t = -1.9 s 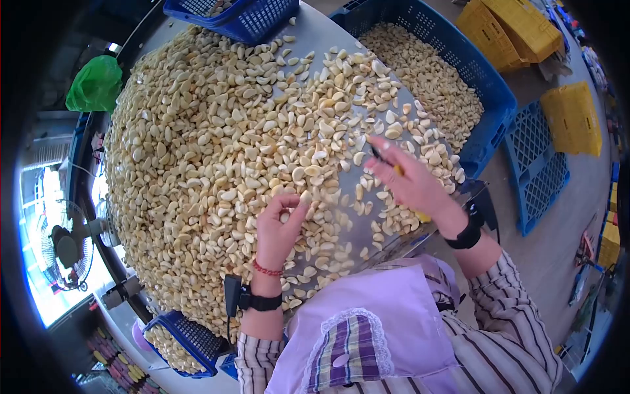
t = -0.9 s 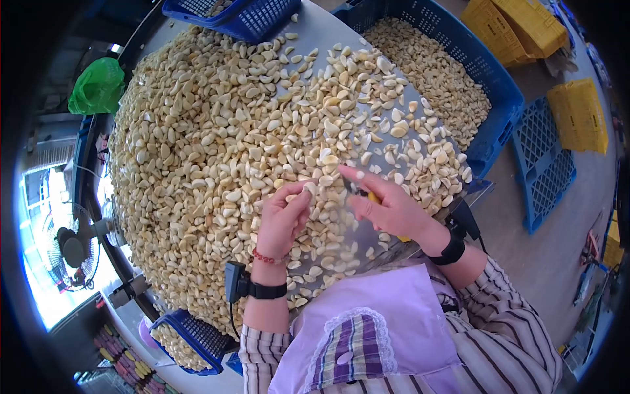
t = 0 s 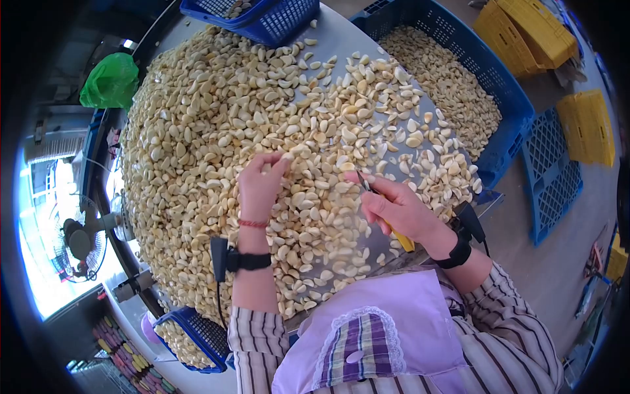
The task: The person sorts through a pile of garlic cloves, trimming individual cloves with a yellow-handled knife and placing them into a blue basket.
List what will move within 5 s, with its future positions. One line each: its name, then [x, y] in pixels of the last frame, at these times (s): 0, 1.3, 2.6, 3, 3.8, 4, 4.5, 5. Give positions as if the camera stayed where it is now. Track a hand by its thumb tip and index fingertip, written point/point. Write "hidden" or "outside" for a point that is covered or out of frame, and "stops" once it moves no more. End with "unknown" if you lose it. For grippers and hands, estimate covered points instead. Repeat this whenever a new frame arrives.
yellow-handled knife: [387, 215] [365, 220] [343, 247] [346, 256] [393, 214] [395, 210] [353, 257] [362, 239]
handful of garlic cloves: [285, 159] [303, 208] [313, 230] [299, 239] hidden hidden hidden hidden
left hand: [283, 161]/[279, 160] [293, 216]/[297, 215] [303, 240]/[302, 235] [292, 247]/[295, 241] [232, 278]/[220, 264] [310, 242]/[315, 227] [318, 259]/[314, 253] [322, 257]/[316, 251]
right hand: [364, 196]/[350, 177] [343, 223]/[334, 183] [323, 262]/[308, 212] [319, 247]/[307, 222] [372, 173]/[369, 165] [379, 181]/[378, 159] [338, 272]/[316, 236] [346, 246]/[328, 216]

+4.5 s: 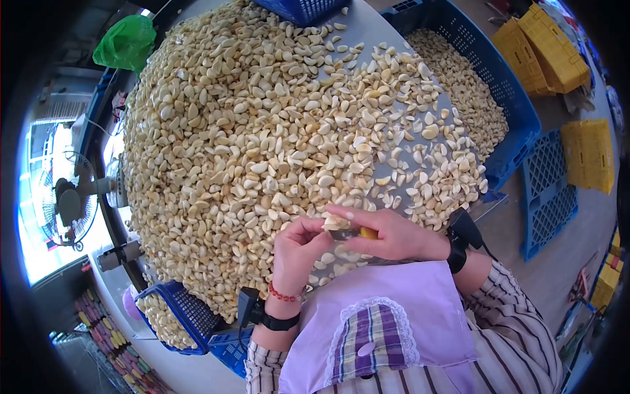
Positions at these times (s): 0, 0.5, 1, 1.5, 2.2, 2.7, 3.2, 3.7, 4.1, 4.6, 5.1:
yellow-handled knife: [368, 233] [380, 215] [390, 222] [393, 213] [385, 218] [369, 217] [378, 219] [386, 214] [373, 205] [367, 219] [378, 218]
handful of garlic cloves: [333, 223] [330, 221] [308, 250] [320, 192] [286, 167] [310, 200] [290, 203] [293, 168] [307, 183] [311, 236] [258, 168]
left hand: [329, 234]/[326, 227] [334, 232]/[328, 226] [324, 252]/[319, 243] [329, 190]/[327, 186] [286, 168]/[278, 165] [311, 214]/[298, 199] [280, 211]/[289, 195] [299, 171]/[290, 164] [302, 185]/[304, 180] [320, 209]/[323, 209] [256, 171]/[250, 164]
right hand: [351, 248]/[331, 208] [364, 220]/[346, 189] [367, 206]/[353, 187] [372, 197]/[363, 170] [365, 195]/[347, 182] [350, 211]/[336, 188] [355, 208]/[336, 182] [371, 190]/[355, 166] [351, 212]/[345, 166] [347, 228]/[330, 188] [360, 198]/[344, 172]

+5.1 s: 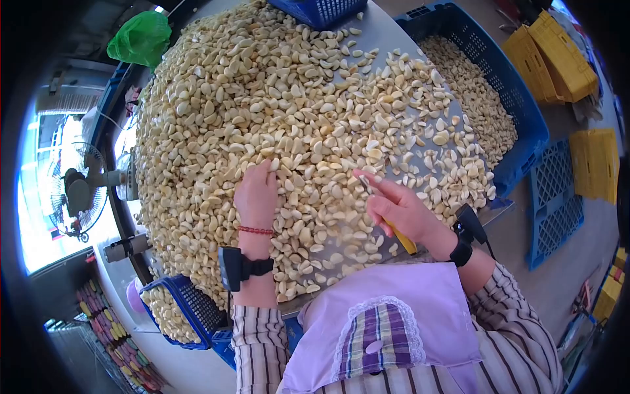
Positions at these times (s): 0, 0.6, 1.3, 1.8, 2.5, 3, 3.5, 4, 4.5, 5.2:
yellow-handled knife: [389, 219] [380, 225] [369, 221] [372, 226] [366, 216] [379, 225] [387, 218] [367, 234] [374, 225] [359, 224]
handful of garlic cloves: [273, 166] [294, 239] [288, 204] [257, 208] [306, 195] [262, 192] [265, 141] [310, 246] [148, 306] hidden
left hand: [271, 170]/[264, 163] [295, 240]/[300, 236] [296, 209]/[289, 207] [243, 199]/[254, 196] [303, 205]/[298, 198] [243, 172]/[260, 174] [259, 140]/[264, 140] [304, 238]/[307, 230] [148, 302]/[138, 315] [277, 219]/[274, 212]
right hand: [373, 198]/[358, 174] [361, 206]/[347, 190] [349, 227]/[338, 188] [351, 213]/[337, 193] [348, 222]/[339, 182] [358, 203]/[343, 184] [368, 198]/[354, 178] [344, 226]/[328, 204] [356, 202]/[342, 188] [340, 231]/[331, 197]

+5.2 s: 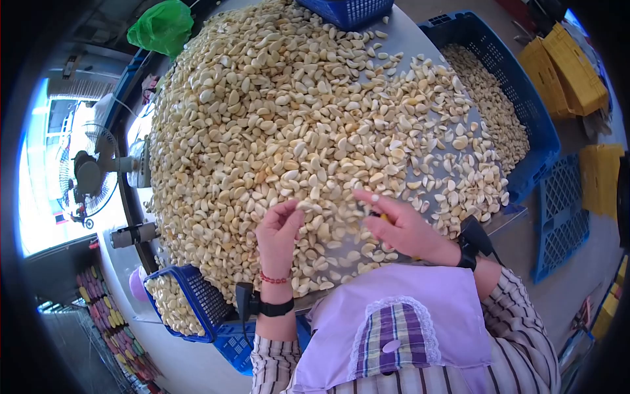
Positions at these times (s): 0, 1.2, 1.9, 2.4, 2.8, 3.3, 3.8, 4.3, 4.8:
yellow-handled knife: [385, 219] [388, 228] [406, 213] [389, 219] [397, 220] [407, 214] [395, 206] [401, 224] [405, 217]
handful of garlic cloves: [306, 206] [342, 224] [297, 166] [356, 198] [365, 205] [312, 198] [329, 193] [320, 227] [322, 196]
left hand: [300, 211]/[297, 204] [343, 227]/[337, 221] [296, 164]/[289, 164] [350, 211]/[345, 199] [360, 215]/[354, 209] [314, 200]/[310, 193] [326, 199]/[325, 194] [308, 224]/[319, 219] [334, 195]/[332, 193]
right hand: [366, 224]/[357, 192] [366, 227]/[349, 200] [389, 190]/[376, 173] [370, 229]/[358, 185] [375, 222]/[361, 188] [393, 184]/[376, 169] [378, 209]/[368, 176] [380, 200]/[366, 182] [384, 201]/[373, 176]

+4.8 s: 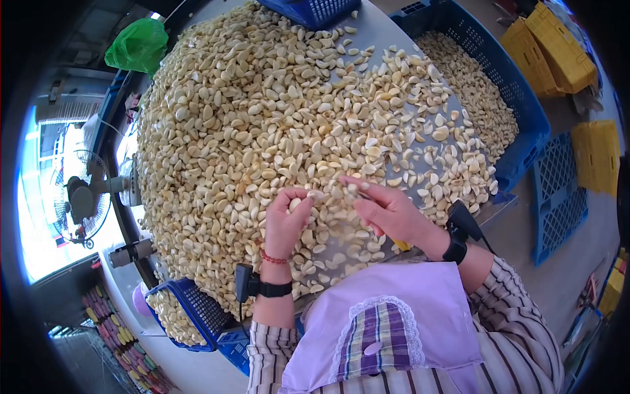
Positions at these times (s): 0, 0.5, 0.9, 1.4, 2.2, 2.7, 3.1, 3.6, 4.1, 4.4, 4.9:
yellow-handled knife: [381, 219] [364, 224] [386, 221] [395, 210] [413, 194] [409, 200] [404, 202] [405, 207] [408, 210] [408, 214] [385, 227]
handful of garlic cloves: [299, 203] [313, 232] [300, 237] [306, 177] [273, 185] [268, 215] [277, 228] [336, 216] [348, 211] [355, 208] [281, 261]
left hand: [310, 201]/[309, 199] [331, 226]/[327, 222] [309, 225]/[302, 225] [312, 173]/[308, 172] [280, 168]/[281, 171] [265, 206]/[273, 203] [267, 218]/[274, 216] [346, 216]/[343, 207] [362, 212]/[355, 213] [359, 211]/[357, 208] [261, 252]/[273, 238]
right hand: [356, 205]/[345, 180] [344, 233]/[330, 204] [364, 193]/[348, 181] [381, 177]/[363, 166] [406, 156]/[390, 146] [399, 161]/[383, 154] [393, 166]/[378, 161] [392, 174]/[383, 174] [394, 175]/[389, 189] [394, 185]/[381, 169] [362, 215]/[348, 196]

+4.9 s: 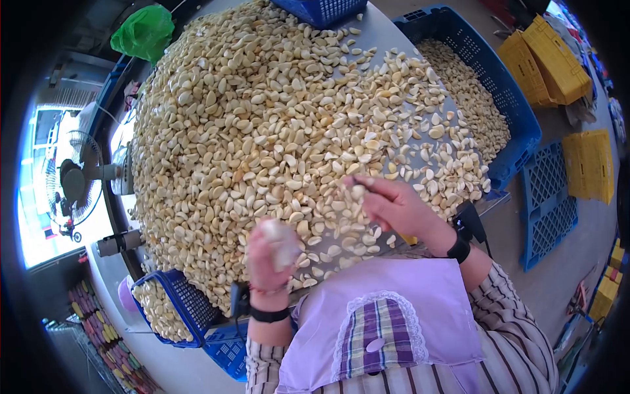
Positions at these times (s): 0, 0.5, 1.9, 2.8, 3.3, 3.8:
yellow-handled knife: [386, 213] [390, 201] [371, 206] [374, 217] [368, 222] [364, 209]
handful of garlic cloves: [280, 244] [142, 296] hidden hidden hidden hidden
handful of garlic cloves: hidden hidden [307, 207] [278, 197] [314, 243] [277, 205]
left hand: [260, 233]/[272, 221] [146, 288]/[128, 289] [308, 214]/[302, 207] [280, 200]/[276, 198] [316, 238]/[309, 233] [288, 205]/[279, 200]
right hand: [364, 199]/[349, 182] [374, 173]/[360, 163] [349, 209]/[339, 186] [348, 211]/[335, 191] [342, 218]/[324, 204] [344, 211]/[330, 190]

